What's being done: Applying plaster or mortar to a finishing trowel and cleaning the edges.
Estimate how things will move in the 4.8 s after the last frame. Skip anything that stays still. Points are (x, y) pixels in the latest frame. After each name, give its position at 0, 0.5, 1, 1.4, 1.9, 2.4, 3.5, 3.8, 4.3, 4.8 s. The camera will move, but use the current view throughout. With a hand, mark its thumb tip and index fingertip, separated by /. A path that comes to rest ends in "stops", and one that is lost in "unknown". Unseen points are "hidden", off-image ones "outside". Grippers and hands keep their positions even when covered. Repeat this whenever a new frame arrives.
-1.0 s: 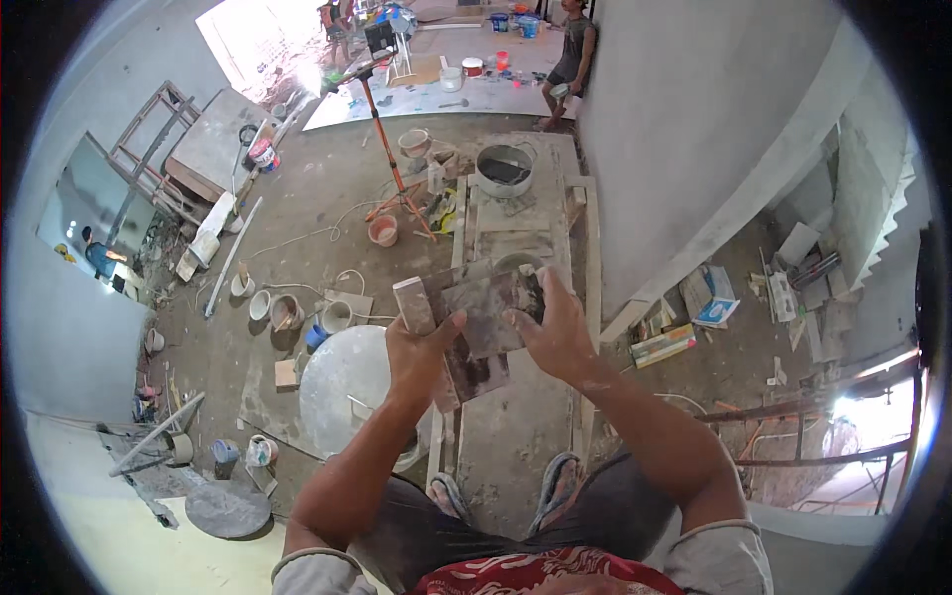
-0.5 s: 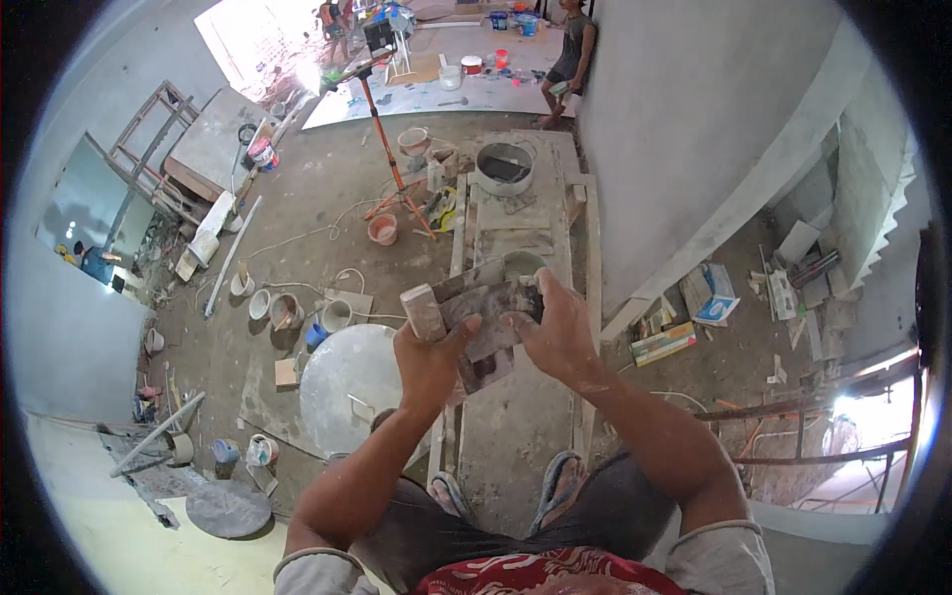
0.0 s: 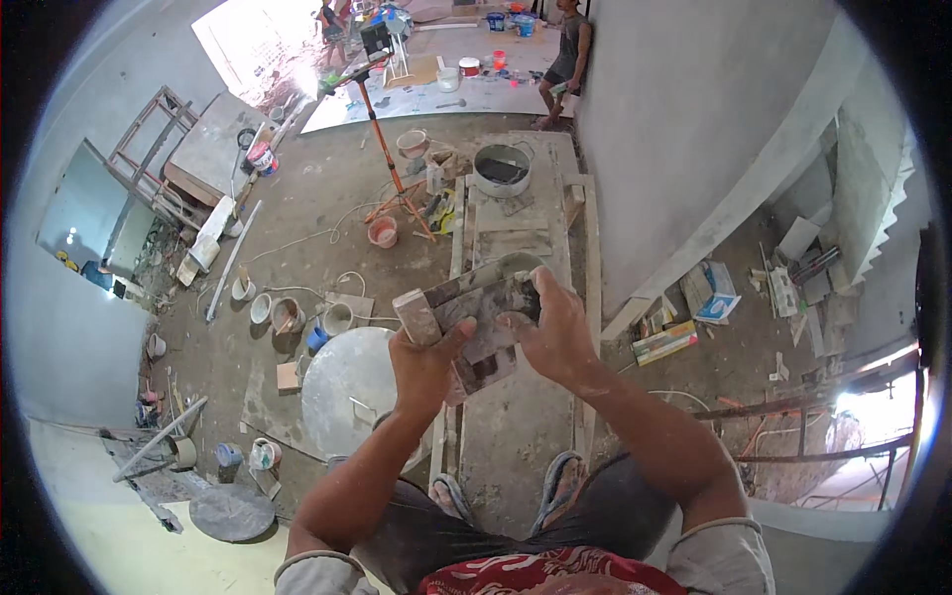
plaster-stained metal trowel and scraper blades held together: (472, 327) (470, 325) (432, 305) (440, 312) (486, 341) stops
left hand: (468, 319)/(457, 305) (467, 322)/(454, 301) (402, 294)/(390, 279) (421, 297)/(409, 282) (480, 328)/(474, 311) (476, 325)/(470, 305) (468, 316)/(468, 306) stops
right hand: (502, 310)/(528, 283) (500, 311)/(526, 280) (582, 379)/(549, 284) (557, 354)/(545, 320) (520, 339)/(541, 314) (513, 337)/(528, 324) (516, 330)/(532, 305) (518, 328)/(535, 313) (515, 322)/(536, 306) (515, 320)/(537, 303)

